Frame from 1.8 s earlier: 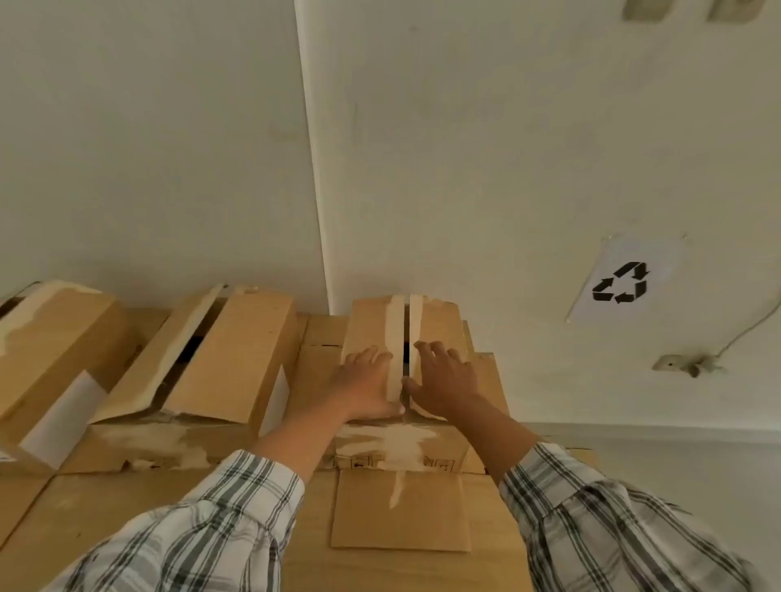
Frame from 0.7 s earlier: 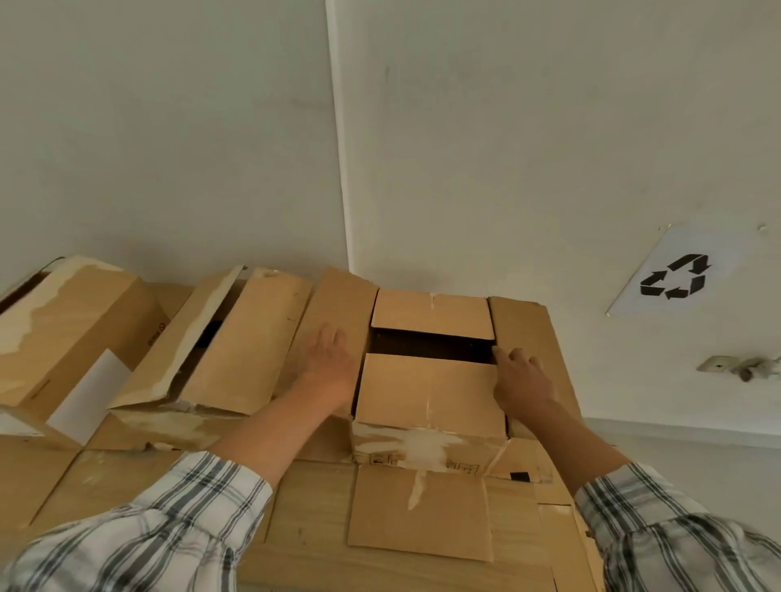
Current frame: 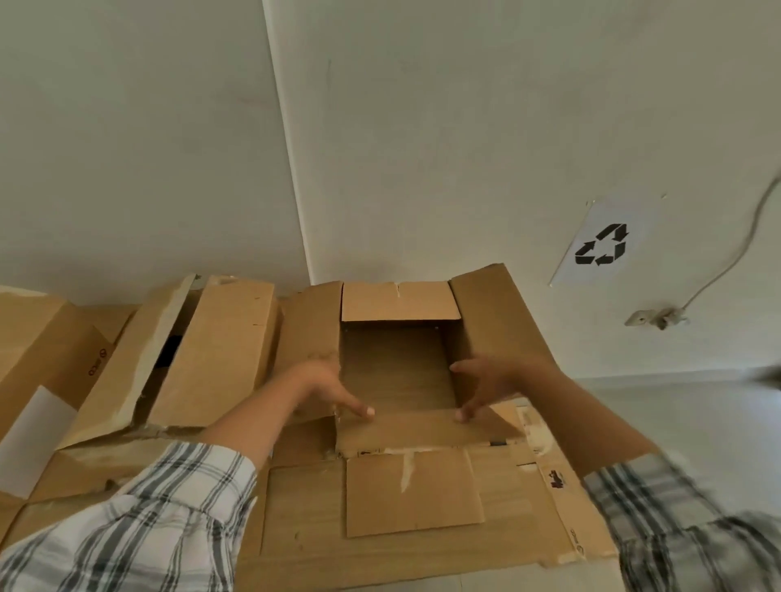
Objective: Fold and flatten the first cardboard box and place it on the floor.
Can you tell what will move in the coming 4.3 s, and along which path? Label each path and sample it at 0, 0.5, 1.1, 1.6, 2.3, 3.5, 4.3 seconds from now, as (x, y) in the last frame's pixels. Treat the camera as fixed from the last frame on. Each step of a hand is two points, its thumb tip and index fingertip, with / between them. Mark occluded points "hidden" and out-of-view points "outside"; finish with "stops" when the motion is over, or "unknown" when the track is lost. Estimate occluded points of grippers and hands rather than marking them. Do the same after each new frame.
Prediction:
cardboard box with battery warning mark: (403, 378) (407, 381) (397, 355) (409, 324) (495, 351) (437, 396) (437, 404)
left hand: (373, 410)/(335, 352) (366, 422)/(340, 340) (321, 324)/(278, 306) (320, 279)/(324, 284) (481, 209)/(482, 225) (345, 407)/(337, 416) (423, 409)/(412, 362)
right hand: (454, 418)/(450, 364) (404, 362)/(419, 332) (386, 307)/(389, 262) (337, 253)/(342, 213) (503, 233)/(497, 159) (429, 389)/(427, 365) (436, 416)/(447, 369)

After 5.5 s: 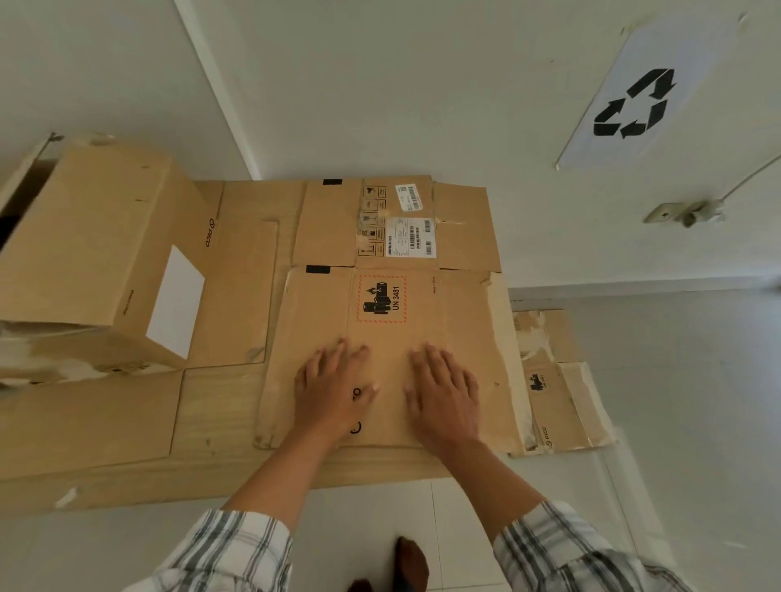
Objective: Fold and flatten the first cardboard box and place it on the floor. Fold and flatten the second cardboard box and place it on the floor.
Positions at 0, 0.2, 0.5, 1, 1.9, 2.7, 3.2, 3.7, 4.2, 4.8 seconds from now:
cardboard box with battery warning mark: (390, 305) (387, 314) (389, 324) (568, 320) (761, 371) (582, 412) (572, 406) (642, 397) stops
left hand: (376, 381)/(366, 343) (328, 364)/(304, 339) (304, 347)/(272, 352) (384, 306)/(367, 320) (596, 352)/(583, 358) (517, 413)/(509, 411) (537, 442)/(520, 403) (578, 386)/(571, 385) outside (536, 168)/(532, 197)
right hand: (409, 384)/(414, 348) (470, 357)/(511, 331) (497, 357)/(528, 355) (620, 305)/(642, 302) (769, 357)/(777, 352) (609, 407)/(612, 403) (578, 424)/(582, 400) (628, 379)/(621, 368) outside outside/(710, 82)

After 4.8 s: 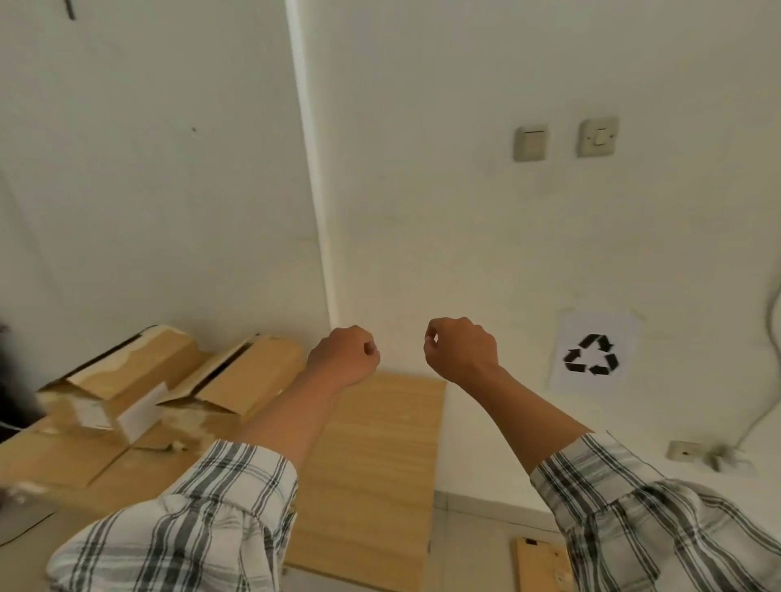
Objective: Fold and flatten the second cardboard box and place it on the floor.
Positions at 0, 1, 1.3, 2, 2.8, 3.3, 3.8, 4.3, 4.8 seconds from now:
cardboard box with blank white label: (238, 391) (238, 391) (250, 402) (253, 402) (255, 407) (252, 417) (258, 414) (265, 410) (261, 399)
left hand: (370, 353)/(376, 362) (205, 345)/(209, 351) (211, 362)/(223, 360) (180, 354)/(189, 346) (181, 362)/(183, 371) (175, 416)/(197, 381) (193, 387)/(196, 367) (194, 348)/(192, 333) (197, 330)/(193, 332)
right hand: (437, 335)/(433, 341) (231, 341)/(238, 344) (211, 371)/(228, 361) (259, 395)/(273, 379) (252, 355)/(264, 367) (206, 425)/(243, 403) (212, 382)/(245, 372) (238, 352)/(258, 326) (224, 328)/(244, 312)

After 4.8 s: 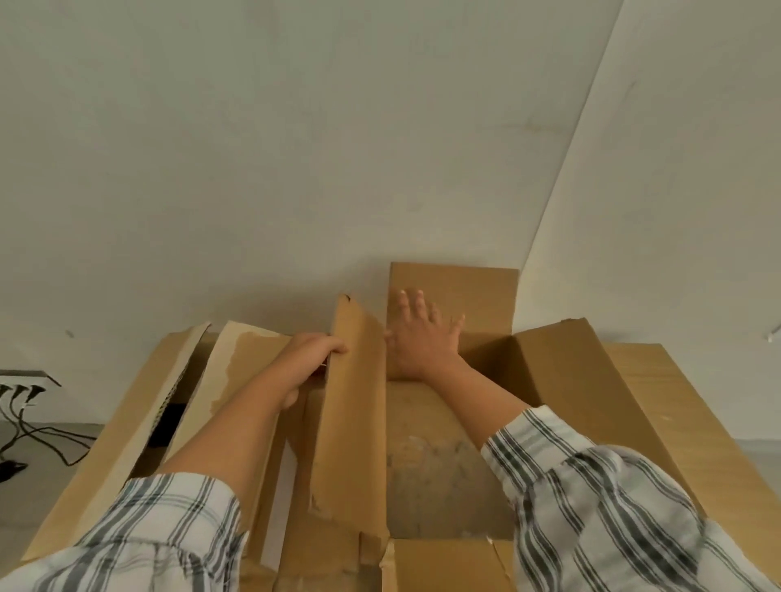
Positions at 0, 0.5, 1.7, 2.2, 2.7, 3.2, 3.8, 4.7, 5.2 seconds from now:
cardboard box with blank white label: (445, 427) (561, 479) (692, 552) (627, 522) (602, 505) (619, 518) (629, 523) outside outside
left hand: (348, 348)/(346, 355) (537, 282)/(540, 305) (621, 535)/(548, 524) (578, 543)/(543, 468) (601, 506)/(573, 438) (608, 536)/(579, 491) outside/(578, 551) (690, 572)/(657, 564) outside
right hand: (385, 329)/(404, 289) (565, 355)/(536, 251) (693, 562)/(676, 506) (614, 534)/(622, 478) (592, 500)/(593, 430) (639, 542)/(641, 498) outside/(683, 563) outside outside

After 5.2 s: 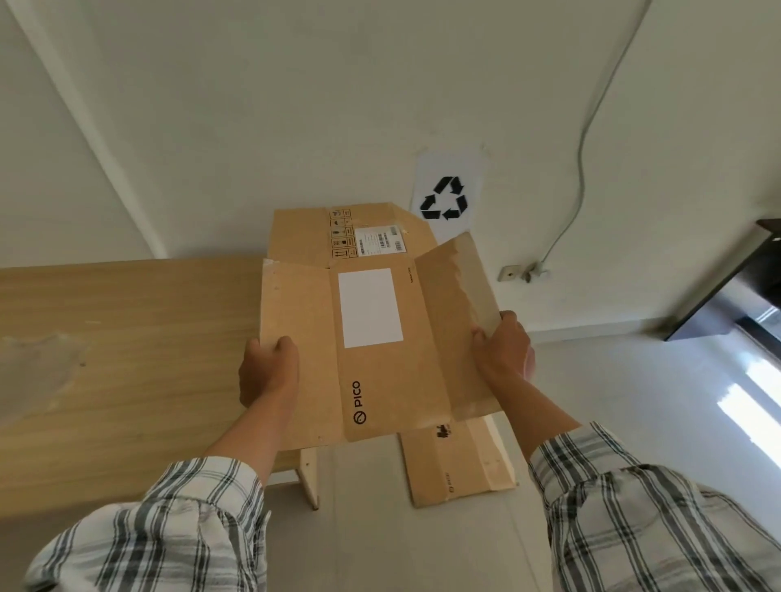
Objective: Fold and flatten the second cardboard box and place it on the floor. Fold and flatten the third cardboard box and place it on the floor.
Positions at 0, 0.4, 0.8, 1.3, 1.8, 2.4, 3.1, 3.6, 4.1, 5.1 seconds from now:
cardboard box with blank white label: (372, 317) (464, 329) (465, 381) (453, 433) (449, 437) (455, 416) (455, 416) hidden hidden hidden
left hand: (280, 345)/(273, 348) (398, 343)/(386, 347) (422, 397)/(414, 399) (419, 453)/(414, 449) (419, 463)/(402, 461) (447, 413)/(448, 416) (325, 264)/(333, 269) outside outside outside
right hand: (479, 328)/(497, 321) (549, 341)/(561, 336) (531, 388)/(537, 379) (503, 443)/(507, 435) (500, 454)/(511, 443) (497, 399)/(498, 387) (368, 229)/(367, 240) outside outside outside

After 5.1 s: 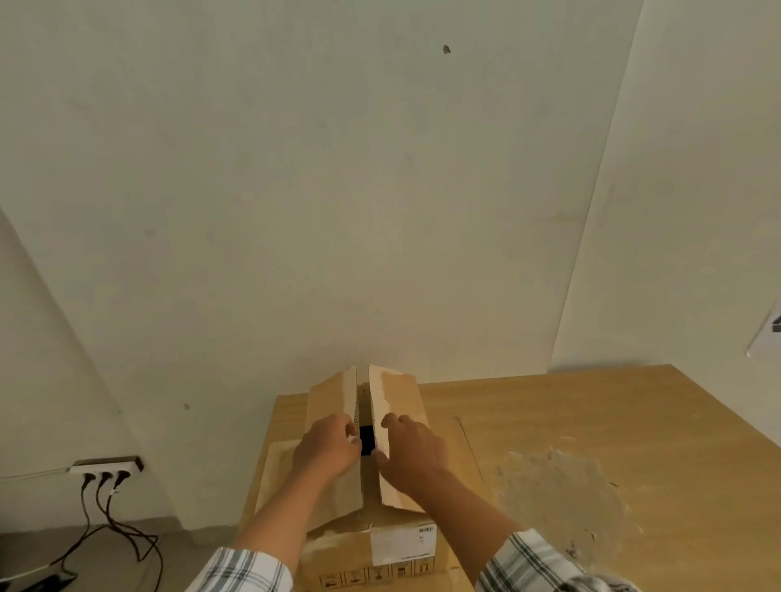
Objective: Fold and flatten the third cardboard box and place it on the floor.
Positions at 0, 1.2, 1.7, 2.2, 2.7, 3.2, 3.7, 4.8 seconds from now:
cardboard box with wide torn tape marks: (369, 476) (379, 480) (380, 476) (377, 491) (377, 491) (373, 477) (385, 460) (523, 482)
left hand: (359, 436)/(357, 429) (280, 489)/(290, 480) (324, 451)/(292, 462) (334, 549)/(289, 462) (316, 468)/(293, 453) (274, 406)/(256, 380) (290, 389)/(297, 402) (485, 439)/(417, 415)
right hand: (373, 444)/(385, 422) (427, 448)/(426, 426) (421, 453)/(435, 471) (409, 561)/(420, 483) (349, 467)/(369, 416) (347, 412)/(360, 368) (311, 390)/(329, 359) (635, 454)/(615, 408)

